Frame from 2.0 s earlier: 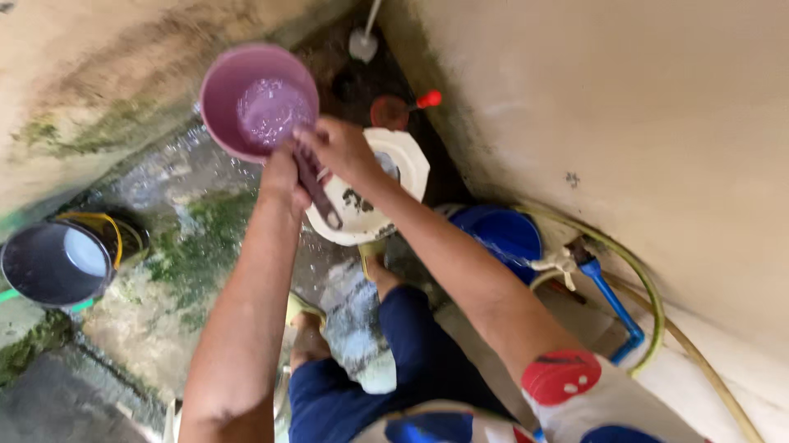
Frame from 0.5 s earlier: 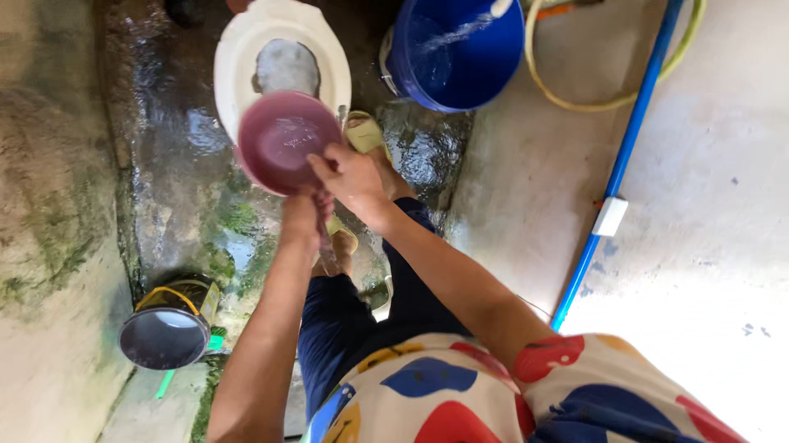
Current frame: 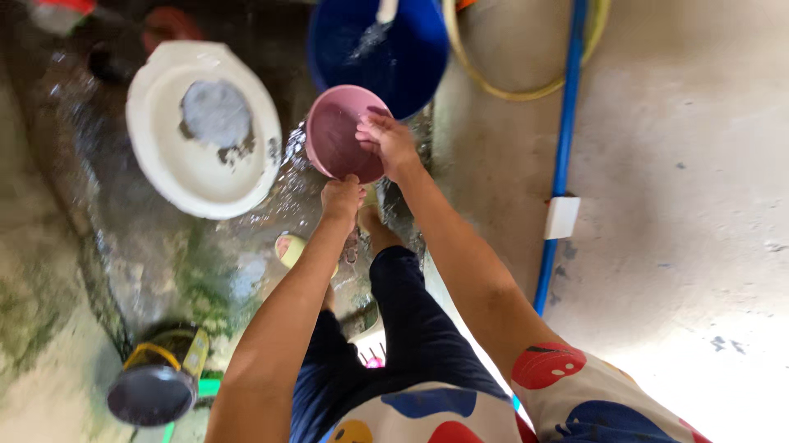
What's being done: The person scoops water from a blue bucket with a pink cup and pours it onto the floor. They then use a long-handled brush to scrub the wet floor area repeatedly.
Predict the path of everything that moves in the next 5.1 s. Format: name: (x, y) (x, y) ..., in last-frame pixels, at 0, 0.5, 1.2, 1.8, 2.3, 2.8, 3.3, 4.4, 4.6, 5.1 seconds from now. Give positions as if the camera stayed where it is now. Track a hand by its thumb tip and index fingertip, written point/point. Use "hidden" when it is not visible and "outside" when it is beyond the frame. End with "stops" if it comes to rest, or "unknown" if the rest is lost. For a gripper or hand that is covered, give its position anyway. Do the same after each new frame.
pink plastic dipper cup: (349, 135) (405, 101) (414, 84) (400, 91) (396, 94) (374, 123) (313, 225) (211, 327) (194, 328) (183, 327)
orange long-handled brush with red bristles: (466, 4) (466, 4) (466, 4) (466, 4) (473, 6) (534, 43) (325, 327) (191, 291) (261, 307) (276, 316)
left hand: (354, 179)/(358, 186) (403, 138)/(406, 147) (412, 121)/(412, 134) (398, 129)/(401, 140) (394, 135)/(396, 146) (373, 167)/(378, 175) (318, 260)/(328, 267) (231, 337)/(236, 345) (221, 336)/(226, 342) (206, 333)/(213, 338)
right hand: (369, 125)/(368, 119) (476, 104)/(471, 101) (459, 92)/(456, 89) outside (504, 0)/(504, 1) (573, 60)/(584, 50) (437, 243)/(437, 236) (259, 287)/(261, 278) (309, 311)/(308, 301) (323, 318)/(318, 310)

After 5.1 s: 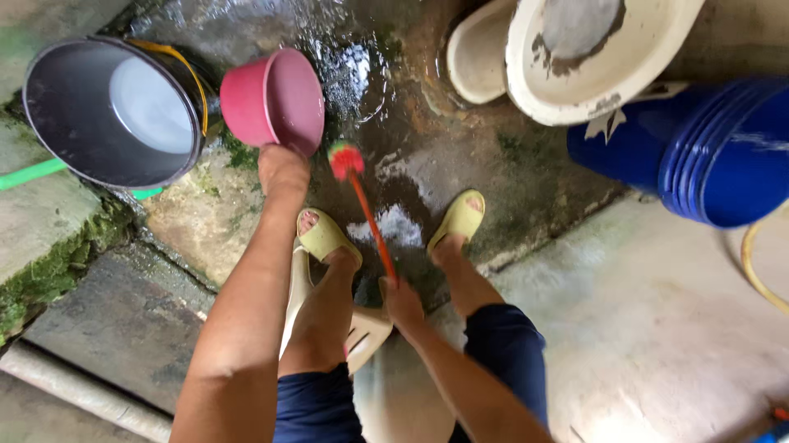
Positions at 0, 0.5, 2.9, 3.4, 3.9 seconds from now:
pink plastic dipper cup: (275, 105) (290, 86) hidden hidden (272, 77)
orange long-handled brush with red bristles: (367, 215) (381, 193) (294, 115) (314, 100) (357, 112)
left hand: (290, 143)/(279, 155) (291, 131)/(273, 130) unknown
right hand: (385, 265)/(384, 252) (388, 253)/(391, 242) (352, 169)/(368, 165) (366, 169)/(366, 156) (393, 182)/(408, 181)

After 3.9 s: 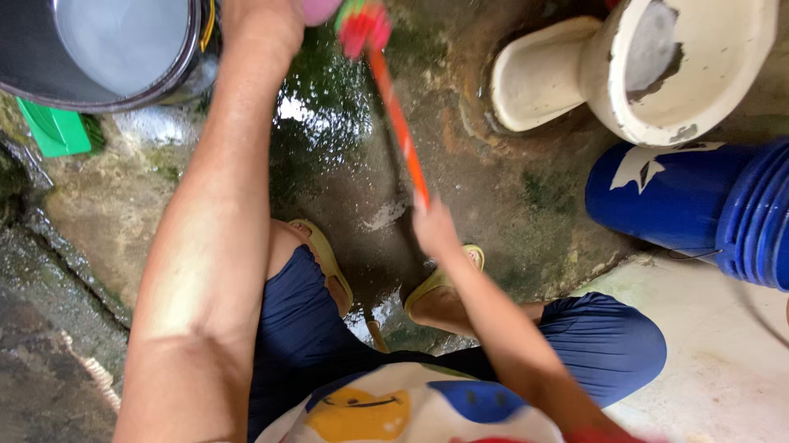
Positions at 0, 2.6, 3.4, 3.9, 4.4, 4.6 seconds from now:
pink plastic dipper cup: (316, 10) hidden hidden hidden outside outside
orange long-handled brush with red bristles: (391, 105) (239, 171) (389, 173) (431, 78) (501, 33) (458, 95)
right hand: (421, 196)/(432, 201) (357, 202)/(371, 191) (455, 242)/(461, 234) (423, 161)/(421, 161) (467, 84)/(456, 114) (434, 176)/(430, 196)

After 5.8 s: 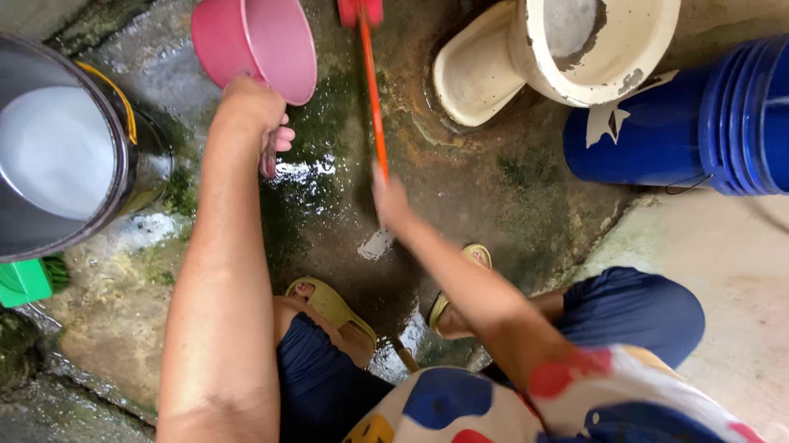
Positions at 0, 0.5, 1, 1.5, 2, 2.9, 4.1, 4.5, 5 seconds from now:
pink plastic dipper cup: (256, 47) (260, 39) (296, 34) (285, 23) (264, 18) (284, 67) (305, 80) (191, 98) hidden
orange long-handled brush with red bristles: (372, 86) (386, 33) (448, 17) (425, 51) (388, 130) (396, 96) (349, 133) (371, 236) (306, 184)
left hand: (269, 89)/(275, 95) (272, 82)/(274, 93) (300, 82)/(294, 108) (297, 70)/(285, 96) (276, 69)/(270, 86) (270, 76)/(269, 85) (262, 78)/(263, 105) (198, 122)/(208, 116) (155, 78)/(166, 98)
right hand: (377, 165)/(378, 191) (385, 117)/(383, 145) (428, 40)/(412, 76) (401, 114)/(382, 139) (378, 204)/(372, 229) (407, 170)/(408, 189) (387, 200)/(394, 204) (429, 293)/(438, 285) (378, 249)/(386, 244)

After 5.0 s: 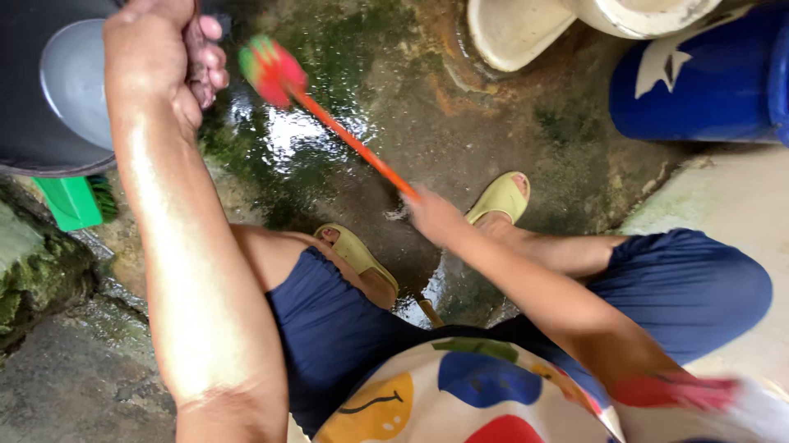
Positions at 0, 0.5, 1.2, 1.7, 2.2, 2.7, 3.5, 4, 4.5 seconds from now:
pink plastic dipper cup: hidden hidden hidden outside (274, 2) (299, 10) outside outside outside
orange long-handled brush with red bristles: (335, 128) (277, 96) (337, 122) (373, 17) (436, 20) (438, 140) (430, 15) (439, 154) (592, 79)
left hand: outside/(200, 10) outside/(214, 34) outside/(208, 4) (234, 13)/(211, 6) (277, 44)/(256, 31) (295, 57)/(281, 41) (306, 60)/(293, 47) (316, 46)/(306, 29) (355, 43)/(343, 36)
right hand: (404, 196)/(412, 193) (347, 166)/(343, 157) (407, 197)/(414, 192) (393, 72)/(399, 90) (443, 84)/(447, 97) (465, 203)/(472, 220) (448, 94)/(454, 93) (464, 233)/(463, 260) (548, 131)/(526, 156)

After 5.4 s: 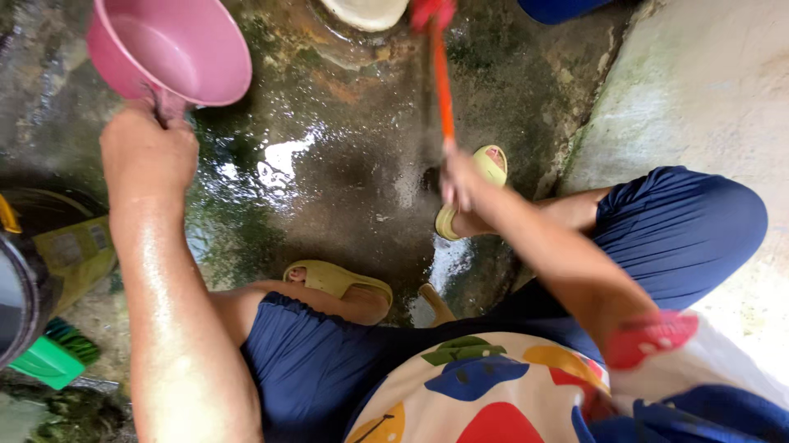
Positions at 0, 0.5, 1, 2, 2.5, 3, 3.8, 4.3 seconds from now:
pink plastic dipper cup: (170, 49) (90, 75) (116, 85) outside outside outside outside outside
orange long-handled brush with red bristles: (441, 80) (336, 113) (334, 166) (409, 72) outside outside outside (663, 31)
large blue bucket: (565, 9) (565, 9) (565, 9) (565, 9) (565, 9) (565, 9) outside outside
left hand: (175, 105)/(165, 110) (118, 130)/(109, 129) (162, 140)/(160, 142) outside outside outside outside outside
right hand: (448, 144)/(442, 175) (389, 184)/(403, 215) (378, 223)/(393, 228) (513, 66)/(495, 56) outside outside outside (673, 50)/(668, 19)

